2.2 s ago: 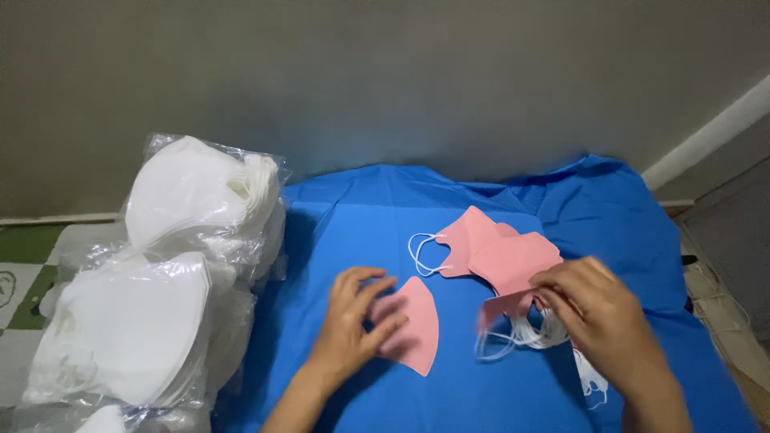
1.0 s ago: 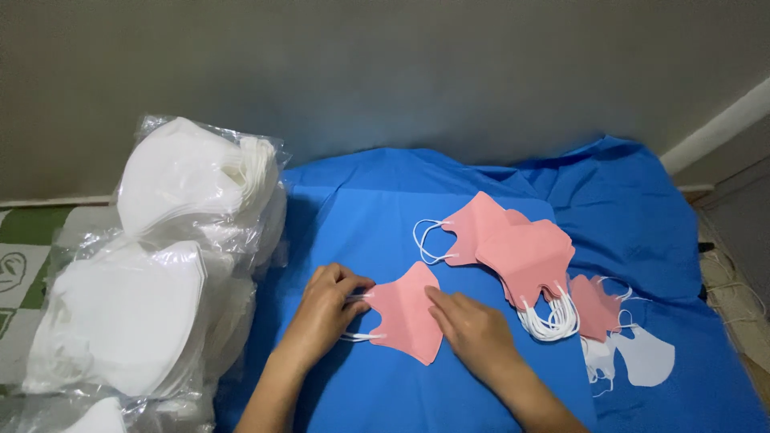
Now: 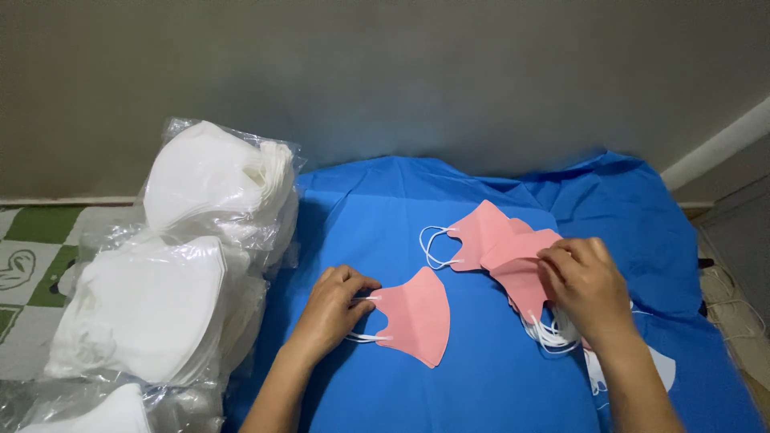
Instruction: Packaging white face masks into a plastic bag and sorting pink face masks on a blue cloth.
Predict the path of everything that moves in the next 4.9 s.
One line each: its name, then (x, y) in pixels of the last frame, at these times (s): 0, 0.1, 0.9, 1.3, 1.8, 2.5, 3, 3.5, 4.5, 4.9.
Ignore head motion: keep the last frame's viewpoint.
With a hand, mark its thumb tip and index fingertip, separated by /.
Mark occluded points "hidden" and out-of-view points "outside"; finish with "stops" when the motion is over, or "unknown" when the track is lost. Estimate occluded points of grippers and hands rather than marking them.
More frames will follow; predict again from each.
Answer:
pink face mask: (525, 279) (530, 291) (432, 298) (413, 309) stops
pink face mask: hidden (527, 256) (527, 256) (527, 256) (527, 256) (527, 256) (526, 264) (512, 265) (512, 262) (479, 313)
left hand: (372, 306)/(377, 289) (382, 305)/(380, 281) (375, 301)/(370, 295) (357, 305)/(361, 283) (385, 302)/(388, 285) (386, 304)/(386, 287) (385, 304)/(385, 287) (384, 304)/(385, 288) (384, 306)/(386, 288) (394, 298)/(392, 276)
right hand: (543, 265)/(545, 255) (551, 276)/(549, 266) (466, 303)/(467, 268) (438, 318)/(431, 289) (532, 273)/(525, 248) (522, 277)/(522, 233) (531, 262)/(533, 246) (514, 283)/(513, 242) (521, 287)/(517, 264) (484, 316)/(522, 245)

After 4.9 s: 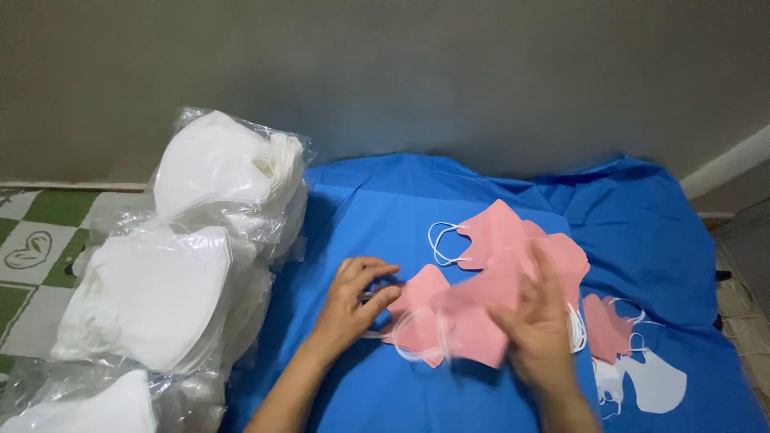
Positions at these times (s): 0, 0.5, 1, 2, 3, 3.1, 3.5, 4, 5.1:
pink face mask: (484, 313) (420, 307) (415, 309) (416, 313) (416, 313) (416, 313) (416, 313) (416, 313) hidden
pink face mask: (558, 262) (558, 262) (558, 262) (558, 262) (558, 262) (558, 262) (521, 281) (525, 288) (410, 310)
left hand: (398, 294)/(397, 271) (390, 298)/(391, 271) (363, 301)/(363, 280) (381, 287)/(381, 273) (372, 280)/(377, 269) (373, 279)/(379, 268) (372, 281)/(375, 271) (372, 282)/(374, 272) (359, 299)/(364, 280)
right hand: (488, 316)/(531, 245) (447, 306)/(443, 275) (438, 302)/(437, 277) (531, 282)/(539, 232) (533, 275)/(538, 244) (532, 275)/(535, 241) (533, 271)/(538, 247) (551, 274)/(548, 264) (443, 320)/(436, 295)

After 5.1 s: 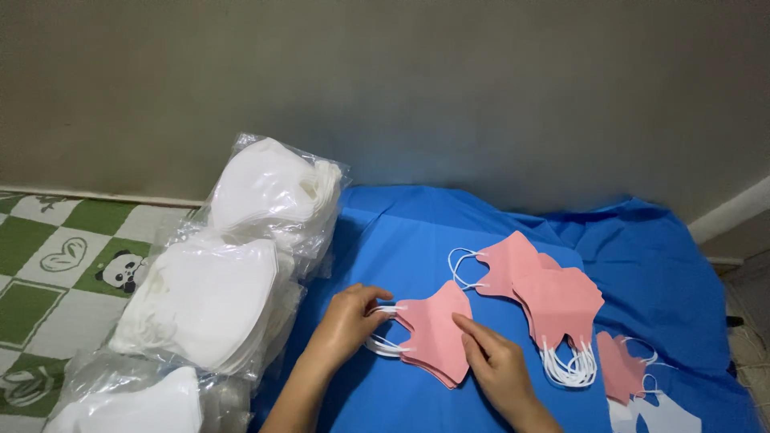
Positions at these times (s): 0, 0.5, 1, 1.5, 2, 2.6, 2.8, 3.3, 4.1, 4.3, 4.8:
pink face mask: (559, 302) (559, 302) (550, 305) (544, 325) (445, 318) (434, 331) (435, 332) (436, 334) (436, 334) (436, 334) hidden
pink face mask: hidden hidden hidden (567, 299) (567, 299) (567, 299) (567, 299) (567, 299) (561, 299) (575, 320) (472, 330)
left hand: (384, 317)/(389, 300) (388, 325)/(395, 305) (395, 323)/(396, 299) (426, 328)/(416, 279) (398, 309)/(401, 300) (394, 314)/(397, 304) (393, 314)/(397, 306) (403, 313)/(394, 296) (404, 311)/(394, 294) (418, 317)/(414, 285) (420, 326)/(426, 315)
right hand: (464, 343)/(457, 318) (539, 312)/(539, 295) (556, 314)/(572, 287) (584, 329)/(577, 311) (474, 347)/(468, 308) (461, 357)/(452, 325) (459, 349)/(458, 327) (553, 324)/(561, 280) (562, 321)/(566, 298) (565, 336)/(597, 285) (482, 334)/(474, 313)

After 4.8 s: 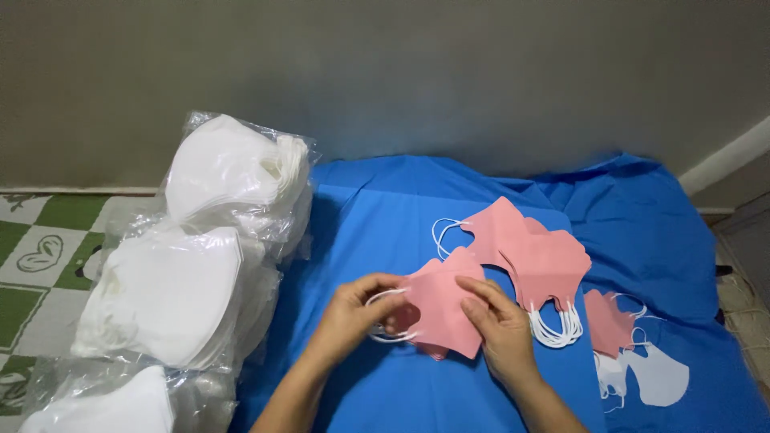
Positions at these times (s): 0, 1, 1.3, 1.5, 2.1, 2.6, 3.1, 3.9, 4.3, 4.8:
pink face mask: (443, 303) (424, 303) (424, 303) (424, 303) (424, 303) (424, 303) hidden hidden hidden hidden
pink face mask: (545, 265) (545, 265) (545, 265) (545, 265) (534, 260) (480, 299) (422, 305) (417, 308) (422, 304) (422, 304)
left hand: (399, 302)/(407, 290) (386, 300)/(392, 275) (387, 305)/(393, 283) (386, 306)/(392, 285) (388, 309)/(395, 282) (419, 309)/(409, 260) (399, 294)/(402, 283) (374, 292)/(376, 284) (389, 309)/(385, 266) (394, 303)/(386, 269)
right hand: (464, 304)/(456, 284) (500, 275)/(490, 261) (531, 282)/(547, 236) (530, 286)/(548, 238) (544, 276)/(548, 256) (493, 308)/(515, 266) (463, 312)/(475, 270) (442, 312)/(443, 290) (544, 277)/(549, 246) (540, 287)/(543, 238)

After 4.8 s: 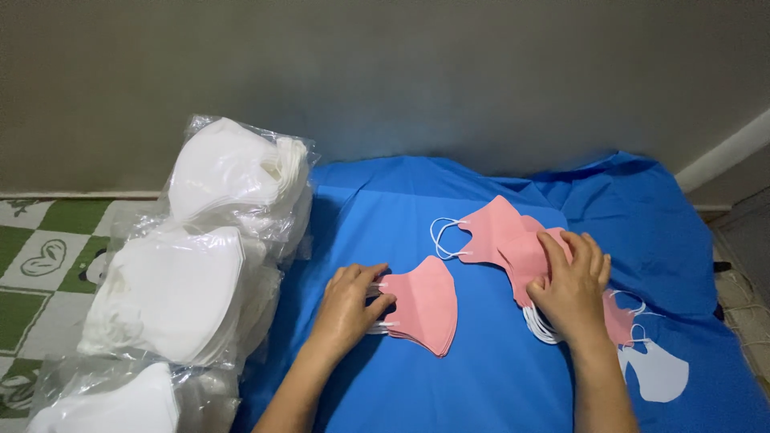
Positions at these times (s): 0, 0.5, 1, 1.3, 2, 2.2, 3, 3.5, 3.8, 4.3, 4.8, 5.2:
pink face mask: (525, 259) (523, 258) (524, 287) (439, 313) (403, 306) (404, 306) (407, 298) (407, 298) (407, 298) (407, 298) hidden hidden
pink face mask: hidden hidden (528, 261) (528, 261) (528, 261) (528, 261) (528, 261) (522, 263) (531, 279) (450, 313) (422, 305) (421, 305)
left hand: (393, 303)/(386, 269) (393, 305)/(387, 269) (403, 303)/(404, 268) (442, 353)/(443, 309) (376, 292)/(376, 287) (382, 295)/(380, 270) (383, 302)/(383, 275) (387, 303)/(383, 273) (397, 304)/(386, 265) (424, 328)/(426, 288) (382, 291)/(381, 276) (378, 293)/(385, 279)
right hand: (539, 285)/(540, 237) (548, 273)/(545, 235) (557, 298)/(552, 274) (482, 321)/(497, 266) (444, 308)/(443, 283) (443, 306)/(441, 283) (535, 284)/(537, 232) (538, 273)/(541, 242) (559, 275)/(561, 263) (489, 300)/(482, 282) (448, 301)/(446, 278) (448, 299)/(444, 277)

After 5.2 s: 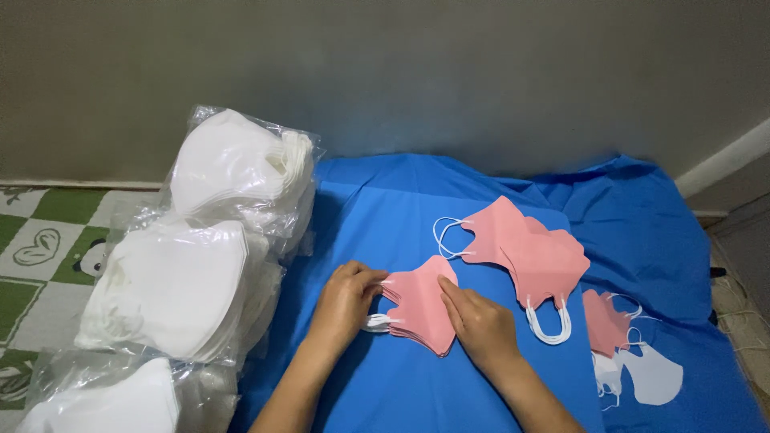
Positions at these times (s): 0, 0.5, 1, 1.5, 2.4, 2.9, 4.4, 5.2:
pink face mask: (544, 263) (544, 263) (544, 263) (523, 265) (491, 298) (428, 297) (426, 303) (426, 303)
left hand: (378, 289)/(385, 276) (383, 300)/(383, 269) (383, 301)/(382, 267) (384, 304)/(382, 267) (427, 332)/(414, 254) (388, 280)/(389, 271) (393, 294)/(375, 263) (394, 282)/(383, 250)
right hand: (447, 297)/(444, 275) (533, 280)/(550, 235) (530, 279)/(547, 236) (532, 276)/(546, 238) (547, 312)/(540, 278) (467, 308)/(461, 279) (525, 275)/(546, 239) (567, 278)/(566, 258)

